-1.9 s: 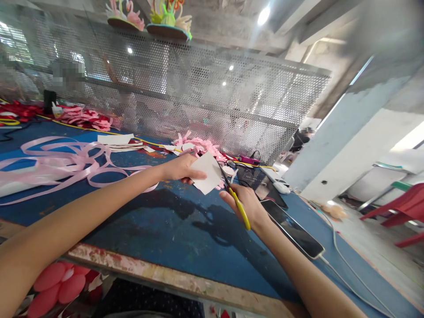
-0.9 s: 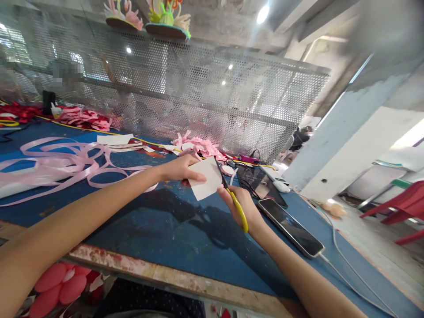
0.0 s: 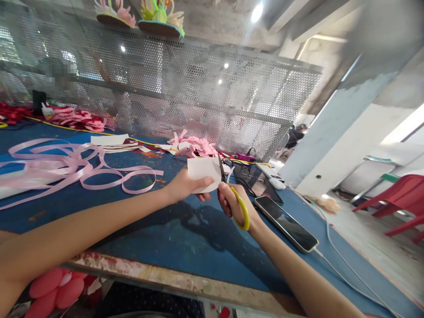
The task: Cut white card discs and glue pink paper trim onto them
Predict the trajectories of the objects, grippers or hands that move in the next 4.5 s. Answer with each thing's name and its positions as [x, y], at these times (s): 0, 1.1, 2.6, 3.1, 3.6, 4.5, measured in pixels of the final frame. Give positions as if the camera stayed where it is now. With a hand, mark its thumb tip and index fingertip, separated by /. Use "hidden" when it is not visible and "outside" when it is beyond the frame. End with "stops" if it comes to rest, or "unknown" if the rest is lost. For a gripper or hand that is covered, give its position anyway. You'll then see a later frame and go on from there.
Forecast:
white card with red back: [204, 174] [201, 177] [204, 164] [201, 172] [201, 171] [203, 174]
left hand: [217, 180]/[215, 177] [208, 189]/[211, 184] [197, 152]/[207, 167] [212, 178]/[206, 187] [214, 179]/[203, 187] [217, 183]/[207, 188]

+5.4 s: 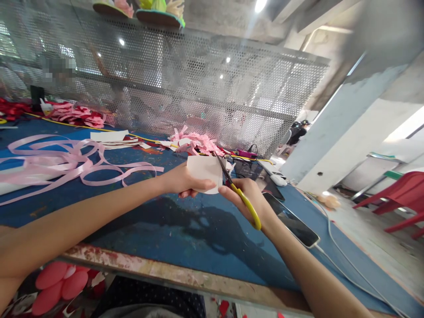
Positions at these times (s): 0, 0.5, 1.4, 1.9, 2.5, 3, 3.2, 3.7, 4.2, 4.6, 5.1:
yellow-handled scissors: [237, 192] [229, 191] [231, 191] [233, 192] [233, 193] [229, 194] [228, 198] [224, 201] [221, 205] [226, 196] [229, 197]
white card with red back: [204, 174] [201, 169] [198, 165] [203, 171] [204, 176] [201, 178] [199, 183] [194, 188] [189, 193] [198, 181] [200, 179]
left hand: [216, 186]/[210, 184] [208, 165]/[210, 168] [212, 171]/[208, 171] [216, 178]/[213, 180] [216, 185]/[215, 183] [210, 188]/[210, 188] [209, 194]/[210, 195] [200, 201]/[203, 202] [193, 206]/[197, 207] [211, 187]/[209, 187] [215, 182]/[212, 184]
right hand: [214, 187]/[238, 198] [212, 181]/[222, 200] [214, 181]/[229, 205] [217, 184]/[226, 204] [210, 187]/[227, 202] [208, 188]/[229, 204] [206, 191]/[225, 204] [202, 198]/[225, 209] [198, 202]/[223, 211] [204, 189]/[223, 204] [209, 189]/[225, 206]

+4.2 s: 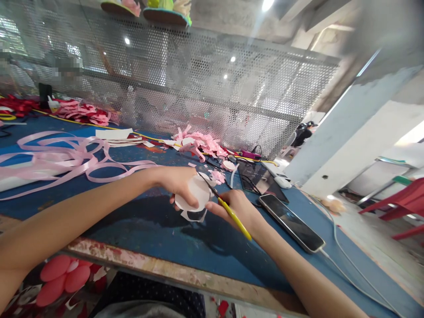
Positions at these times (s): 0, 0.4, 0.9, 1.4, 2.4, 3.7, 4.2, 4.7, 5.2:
yellow-handled scissors: [225, 206] [230, 196] [234, 198] [231, 199] [252, 177] [251, 178] [246, 181] [231, 181] [229, 183]
white card with red back: [194, 193] [203, 180] [205, 179] [202, 178] [189, 153] [170, 161] [170, 161] [169, 161] [167, 154]
white card offcut frame: [194, 218] hidden hidden hidden [191, 188] hidden hidden hidden hidden
left hand: [198, 206]/[201, 207] [216, 187]/[214, 187] [220, 182]/[216, 184] [215, 184]/[211, 186] [196, 146]/[193, 154] unknown
right hand: [202, 202]/[227, 212] [209, 189]/[227, 205] [213, 189]/[229, 206] [213, 187]/[229, 209] [242, 164]/[244, 191] [239, 165]/[243, 189] [230, 171]/[237, 188] [224, 177]/[232, 185] [221, 179]/[231, 186]

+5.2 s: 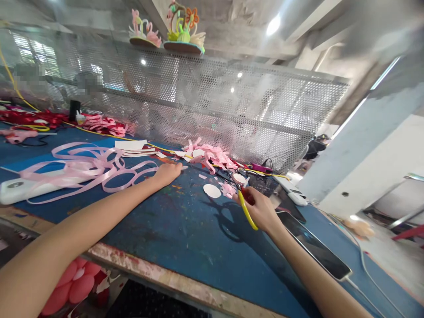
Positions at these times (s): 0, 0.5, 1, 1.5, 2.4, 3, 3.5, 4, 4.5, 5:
yellow-handled scissors: [242, 199] [235, 206] [233, 211] [235, 213] [241, 216] [234, 215] [241, 213] stops
white card with red back: [180, 167] [202, 174] [211, 187] [212, 187] [214, 195] [207, 198] [215, 190] stops
left hand: [183, 171]/[180, 172] [211, 174]/[206, 166] [222, 186]/[217, 179] [223, 187]/[220, 179] [224, 200]/[219, 197] [218, 205]/[214, 198] [226, 195]/[220, 202] [226, 192]/[221, 198] [226, 192]/[217, 202] [227, 192]/[216, 202]
right hand: [233, 194]/[243, 202] [226, 201]/[233, 211] [223, 206]/[228, 216] [222, 209]/[240, 219] [221, 208]/[241, 221] [217, 209]/[238, 224] [224, 203]/[233, 222] [227, 204]/[240, 223] [228, 204]/[232, 223] [224, 207]/[240, 224]

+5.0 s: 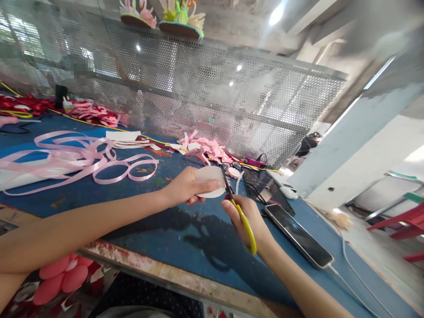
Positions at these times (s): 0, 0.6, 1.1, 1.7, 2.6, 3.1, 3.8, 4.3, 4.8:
white card with red back: [210, 181] [211, 186] [209, 187] [206, 190] [201, 190] [207, 186] stops
left hand: [222, 184]/[210, 194] [223, 191]/[211, 197] [222, 193]/[208, 197] [215, 198]/[205, 199] [210, 197]/[201, 197] [218, 185]/[217, 187] [218, 181]/[215, 183] [216, 181]/[213, 177] [218, 180]/[214, 179]
right hand: [218, 198]/[233, 216] [219, 198]/[228, 217] [216, 199]/[230, 216] [214, 202]/[231, 216] [211, 202]/[230, 214] [216, 199]/[222, 216] [226, 202]/[219, 211] [226, 203]/[211, 213] [226, 206]/[224, 219]

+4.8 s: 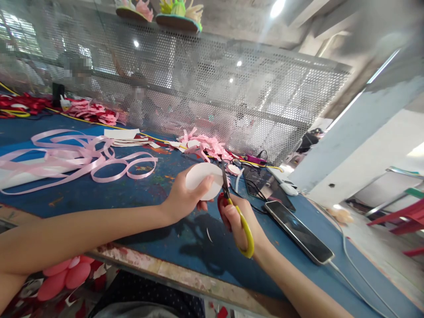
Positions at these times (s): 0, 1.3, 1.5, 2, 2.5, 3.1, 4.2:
yellow-handled scissors: [232, 206] [228, 207] [229, 207] [230, 207] [232, 206] [239, 206] [244, 205]
white card with red back: [205, 181] [206, 183] [206, 183] [206, 182] [203, 180] [209, 184] [213, 185]
left hand: [217, 177]/[213, 176] [211, 179]/[212, 181] [213, 181]/[217, 193] [213, 180]/[215, 194] [215, 177]/[212, 198] [225, 186]/[212, 204] [223, 189]/[213, 201]
right hand: [224, 203]/[223, 216] [225, 205]/[212, 210] [225, 206]/[214, 212] [224, 207]/[217, 216] [224, 205]/[224, 216] [227, 203]/[225, 213] [230, 204]/[236, 213]

